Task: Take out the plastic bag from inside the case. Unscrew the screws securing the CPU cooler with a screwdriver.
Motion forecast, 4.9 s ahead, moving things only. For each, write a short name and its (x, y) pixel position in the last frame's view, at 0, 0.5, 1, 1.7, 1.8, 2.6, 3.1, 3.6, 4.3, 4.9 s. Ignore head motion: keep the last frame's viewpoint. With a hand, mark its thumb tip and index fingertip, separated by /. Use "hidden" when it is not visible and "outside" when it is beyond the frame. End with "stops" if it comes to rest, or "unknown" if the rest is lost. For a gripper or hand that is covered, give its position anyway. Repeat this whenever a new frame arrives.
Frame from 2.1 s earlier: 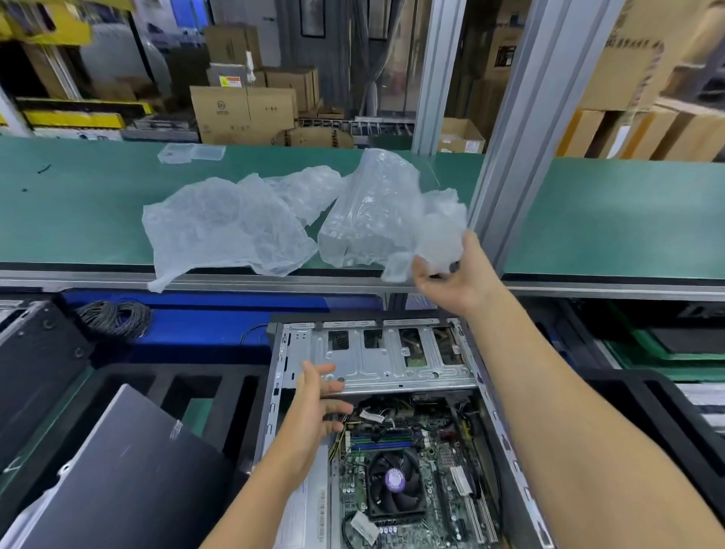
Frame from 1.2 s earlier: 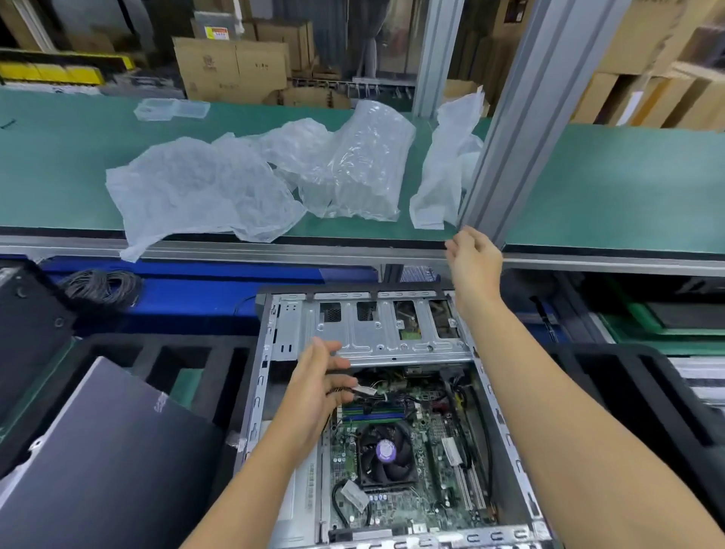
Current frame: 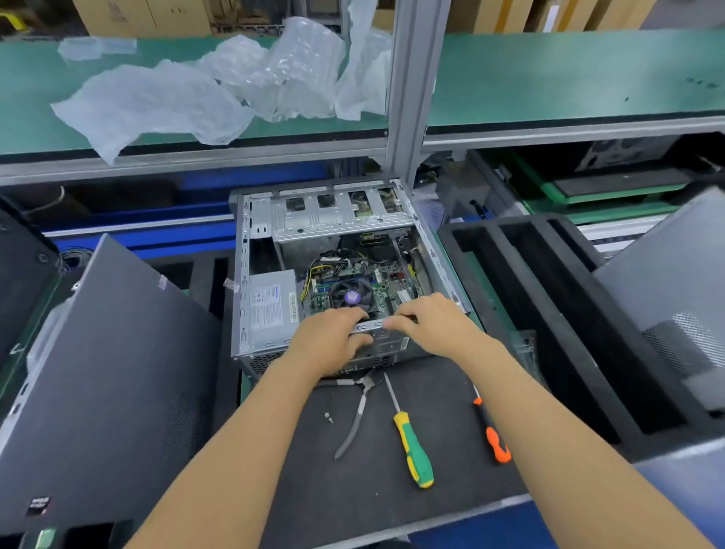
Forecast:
long orange and black screwdriver: (481, 410) (481, 401) (481, 392) (489, 361) (484, 360) (488, 277) (482, 211) (487, 215) (468, 231) (438, 274)
left hand: (373, 331)/(368, 312) (364, 365)/(366, 350) (384, 416)/(387, 407) (422, 271)/(402, 249) (405, 271)/(400, 257) (358, 292)/(361, 292) (384, 315)/(378, 319) (388, 314)/(385, 318) (349, 255)/(351, 259) (333, 245)/(336, 248)
right hand: (383, 317)/(403, 332) (442, 367)/(442, 358) (489, 416)/(494, 404) (535, 403)/(531, 391) (535, 401)/(529, 389) (581, 250)/(561, 252) (533, 137)/(536, 112) (509, 155)/(532, 135) (522, 196)/(533, 203) (491, 272)/(509, 284)

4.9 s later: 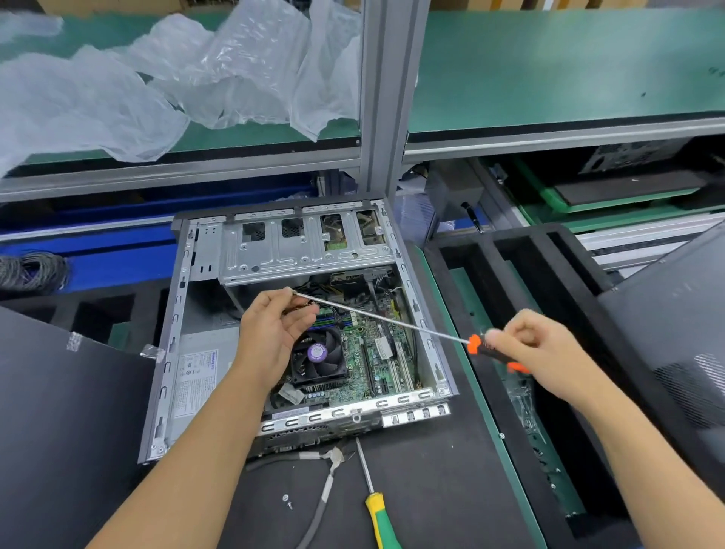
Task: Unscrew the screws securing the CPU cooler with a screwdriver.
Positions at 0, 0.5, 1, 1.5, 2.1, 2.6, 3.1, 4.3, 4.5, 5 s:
long orange and black screwdriver: (419, 329) (487, 369) (469, 424) (452, 466) stops
green and yellow screwdriver: (377, 509) (377, 509) (377, 509) (377, 509) (419, 502) (424, 337) (374, 281) (351, 291) (348, 292) (350, 301)
left hand: (290, 289)/(293, 294) (302, 308)/(305, 317) (358, 370)/(373, 384) (309, 454)/(324, 485) (339, 441)/(342, 433) (318, 349)/(325, 342) (344, 327)/(347, 326) (345, 327)/(339, 324) (345, 327)/(338, 323) (348, 366)/(332, 320)
right hand: (485, 336)/(507, 345) (519, 406)/(511, 421) (485, 459)/(476, 455) (381, 540)/(408, 509) (436, 542)/(418, 510) (454, 349)/(458, 326) (363, 263)/(373, 252) (334, 283)/(342, 265) (331, 285)/(334, 267) (314, 273)/(358, 258)

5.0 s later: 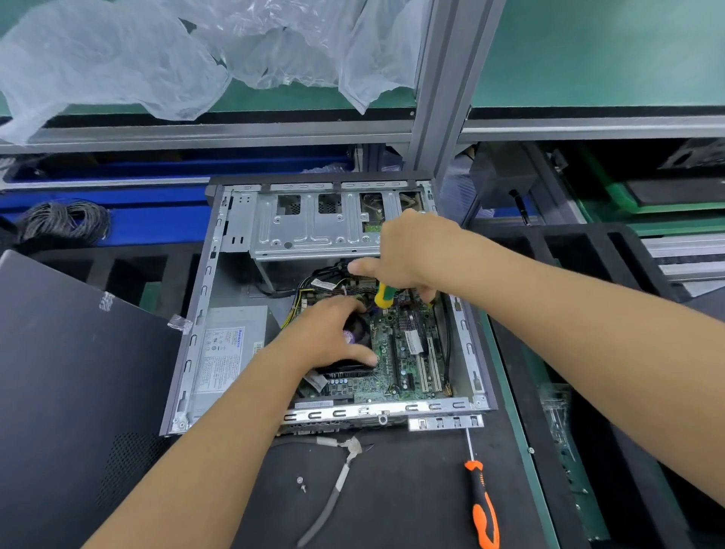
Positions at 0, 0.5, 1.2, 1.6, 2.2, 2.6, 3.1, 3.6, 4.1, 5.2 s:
left hand: (377, 360)/(363, 308) (386, 341)/(365, 306) (388, 337)/(374, 305) (381, 380)/(371, 309) stops
right hand: (352, 259)/(403, 248) (369, 243)/(390, 242) (355, 274)/(379, 277) (371, 281)/(374, 261) (367, 281)/(388, 271) (340, 272)/(401, 282) (366, 293)/(364, 275) (372, 292)/(393, 276) (374, 260)/(400, 276) (333, 269)/(397, 274)

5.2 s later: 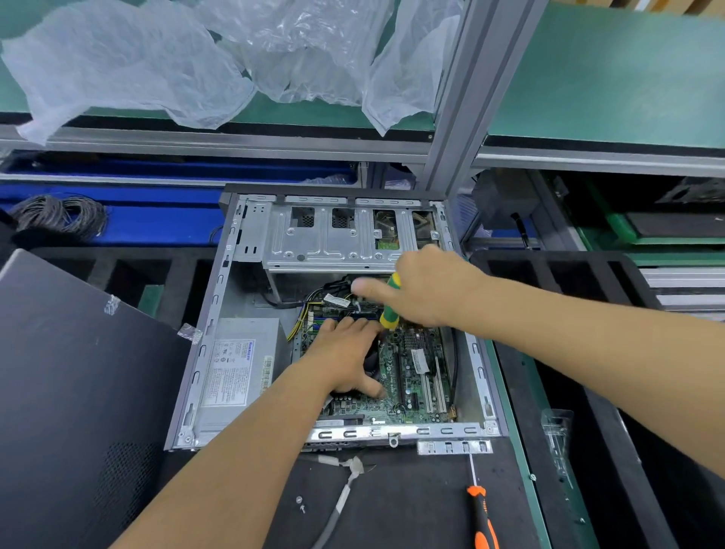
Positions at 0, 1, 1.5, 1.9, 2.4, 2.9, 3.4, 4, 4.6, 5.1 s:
right hand: (352, 288)/(413, 296) (393, 318)/(381, 298) (397, 309)/(395, 288) (391, 276)/(372, 261) (364, 302)/(404, 282) (373, 319)/(395, 286) (396, 325)/(382, 306) (391, 328)/(383, 304) (384, 329)/(384, 301) (395, 323)/(383, 306)

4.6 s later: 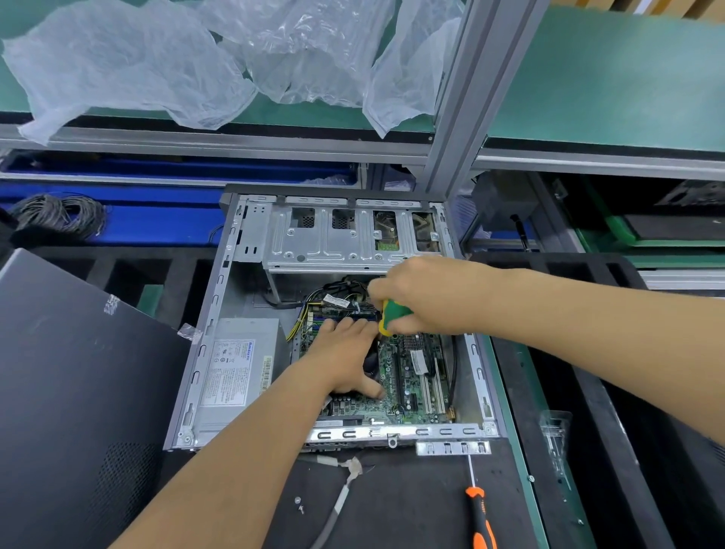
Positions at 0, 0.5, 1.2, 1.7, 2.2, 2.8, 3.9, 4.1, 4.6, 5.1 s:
right hand: (384, 329)/(384, 302) (395, 324)/(383, 307) (394, 321)/(381, 297) (397, 312)/(378, 303) (399, 323)/(385, 302) (396, 324)/(382, 300) (400, 312)/(387, 303) (383, 337)/(380, 298) (389, 328)/(385, 301) (392, 327)/(377, 311)

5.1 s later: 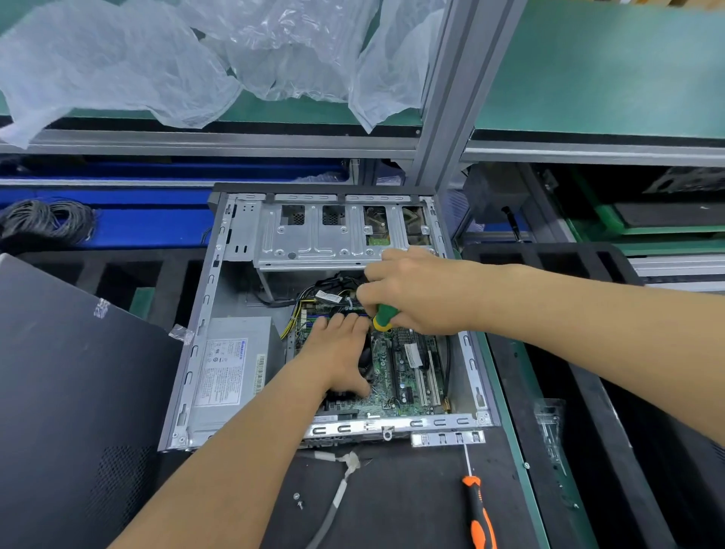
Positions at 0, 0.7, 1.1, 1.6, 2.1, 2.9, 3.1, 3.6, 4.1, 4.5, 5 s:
green and yellow screwdriver: (385, 315) (386, 307) (388, 312) (385, 314) (382, 315) (383, 320) (387, 315) (422, 324) (427, 334) (400, 349) hidden
left hand: (370, 389)/(365, 327) (371, 390)/(368, 322) (372, 391)/(366, 322) (372, 391)/(367, 322) (371, 389)/(367, 320) (371, 389)/(368, 321) (371, 389)/(368, 323) (372, 386)/(381, 334) (370, 386)/(377, 352) (371, 387)/(379, 344) (373, 386)/(377, 338)
right hand: (384, 321)/(368, 306) (368, 329)/(383, 287) (397, 305)/(377, 299) (390, 306)/(376, 296) (366, 310)/(366, 282) (410, 303)/(389, 322) (387, 321)/(372, 306) (421, 318)/(430, 307) (426, 326)/(438, 319) (372, 330)/(417, 320) (367, 341)/(374, 328)

